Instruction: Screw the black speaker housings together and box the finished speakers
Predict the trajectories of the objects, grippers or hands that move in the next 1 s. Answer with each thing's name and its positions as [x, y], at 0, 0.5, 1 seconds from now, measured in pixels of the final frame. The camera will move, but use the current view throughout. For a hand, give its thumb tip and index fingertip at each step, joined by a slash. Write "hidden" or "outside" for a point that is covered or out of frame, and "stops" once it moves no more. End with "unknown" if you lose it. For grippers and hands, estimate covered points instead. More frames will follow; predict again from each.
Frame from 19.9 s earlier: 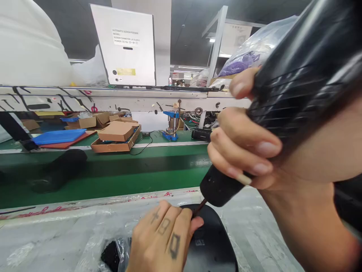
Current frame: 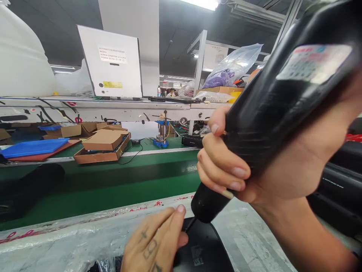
black electric screwdriver: [271, 117] [237, 126] [214, 135]
black speaker housing: [203, 249] [203, 249] [197, 238]
right hand: [328, 76]/[229, 132] [275, 92]/[210, 150] [256, 92]/[189, 154]

